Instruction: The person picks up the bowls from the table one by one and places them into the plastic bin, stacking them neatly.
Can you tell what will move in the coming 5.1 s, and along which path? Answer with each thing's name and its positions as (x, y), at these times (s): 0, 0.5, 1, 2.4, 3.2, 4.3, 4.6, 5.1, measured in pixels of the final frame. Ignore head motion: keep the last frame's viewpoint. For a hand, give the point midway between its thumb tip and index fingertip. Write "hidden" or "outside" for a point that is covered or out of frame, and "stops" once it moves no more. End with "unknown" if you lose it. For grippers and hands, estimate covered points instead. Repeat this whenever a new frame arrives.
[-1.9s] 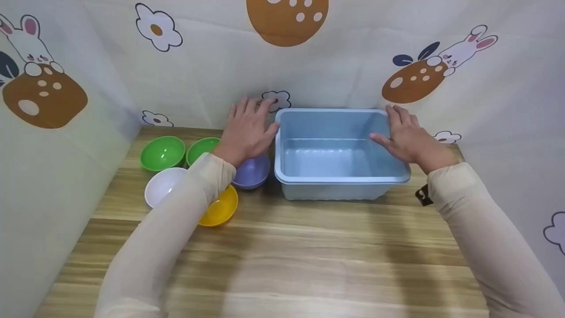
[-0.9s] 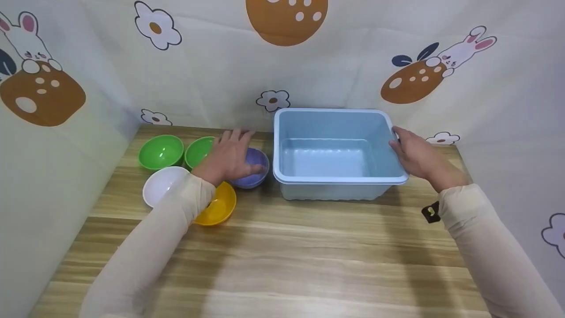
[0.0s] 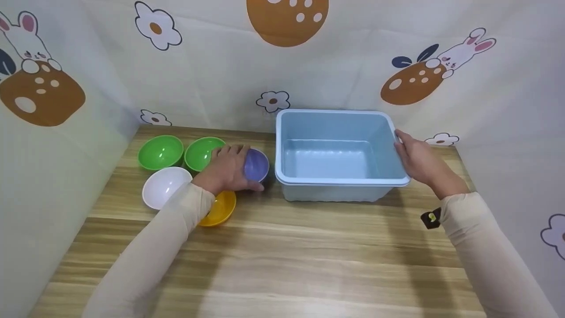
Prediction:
purple bowl: (249, 167) (250, 167) (249, 167) (246, 151) (257, 128) (304, 115) (320, 112) (341, 110)
left hand: (253, 168) (251, 170) (251, 170) (246, 153) (258, 130) (304, 117) (321, 115) (340, 112)
right hand: (391, 140) (396, 140) (397, 142) (403, 142) (406, 142) stops

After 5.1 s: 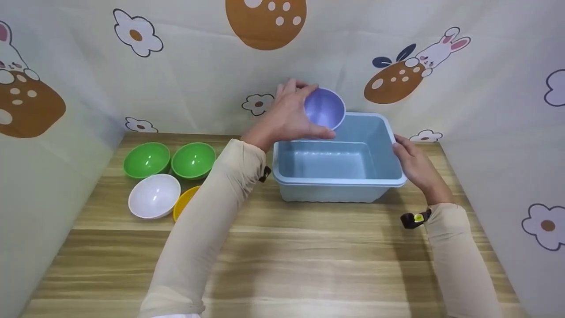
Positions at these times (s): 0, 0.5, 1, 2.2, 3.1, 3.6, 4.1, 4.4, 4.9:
purple bowl: (323, 110) (336, 112) (348, 115) (362, 126) (359, 138) (355, 144) (351, 152) (347, 154) (341, 158)
left hand: (323, 113) (338, 115) (351, 117) (364, 130) (362, 143) (356, 148) (351, 157) (347, 161) (340, 165)

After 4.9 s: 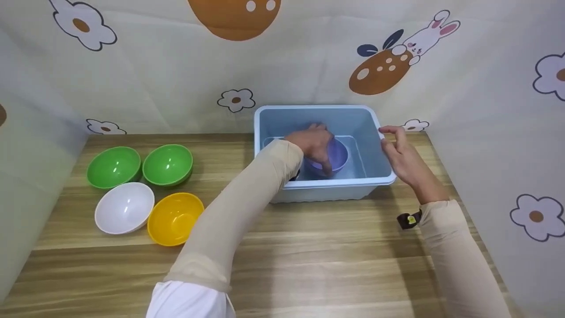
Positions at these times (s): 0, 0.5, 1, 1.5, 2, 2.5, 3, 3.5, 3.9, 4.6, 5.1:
left hand: (327, 162) (325, 163) (321, 162) (323, 158) (336, 146) (348, 132) (340, 123) (328, 123) (302, 119) (260, 120) (236, 136)

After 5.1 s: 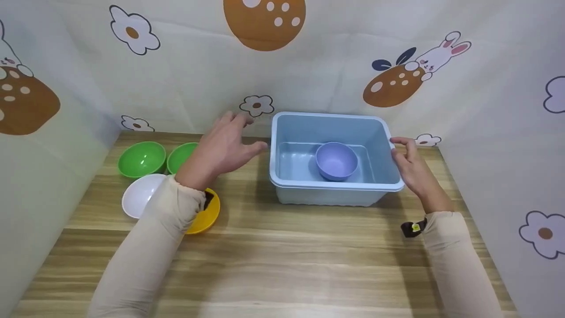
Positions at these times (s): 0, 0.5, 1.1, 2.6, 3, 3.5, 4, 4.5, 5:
yellow bowl: (196, 211) (196, 211) (196, 211) (194, 210) (205, 204) (206, 202) (208, 203) (210, 204) (215, 191)
left hand: (255, 136) (231, 147) (214, 171) (205, 211) (212, 206) (214, 205) (217, 206) (218, 206) (221, 193)

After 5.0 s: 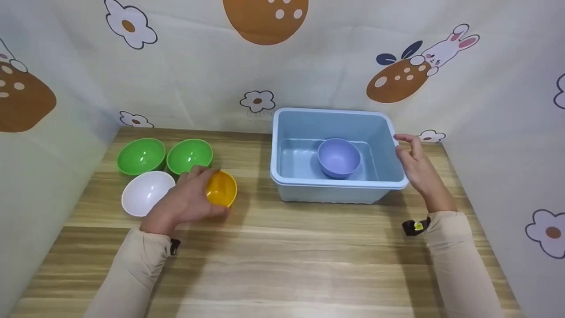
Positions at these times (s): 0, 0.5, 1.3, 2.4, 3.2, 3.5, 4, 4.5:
yellow bowl: (215, 191) (215, 186) (211, 173) (232, 162) (256, 152) (263, 147) (274, 139) (284, 132)
left hand: (221, 190) (220, 186) (216, 171) (238, 162) (262, 154) (269, 149) (279, 141) (288, 135)

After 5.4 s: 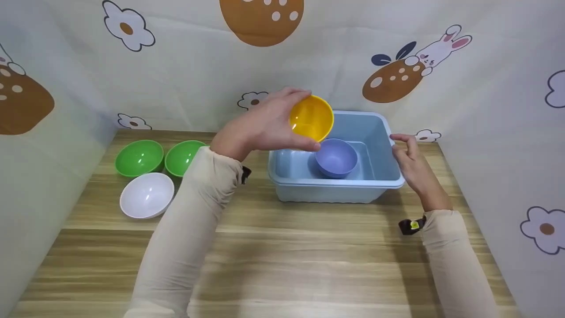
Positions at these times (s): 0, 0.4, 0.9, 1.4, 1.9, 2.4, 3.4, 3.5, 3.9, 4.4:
yellow bowl: (309, 120) (327, 121) (334, 122) (335, 120) (337, 120) (345, 121) (358, 129) (358, 130) (357, 132) (357, 135)
left hand: (313, 124) (331, 124) (338, 124) (341, 121) (342, 122) (349, 123) (361, 131) (361, 133) (362, 134) (361, 138)

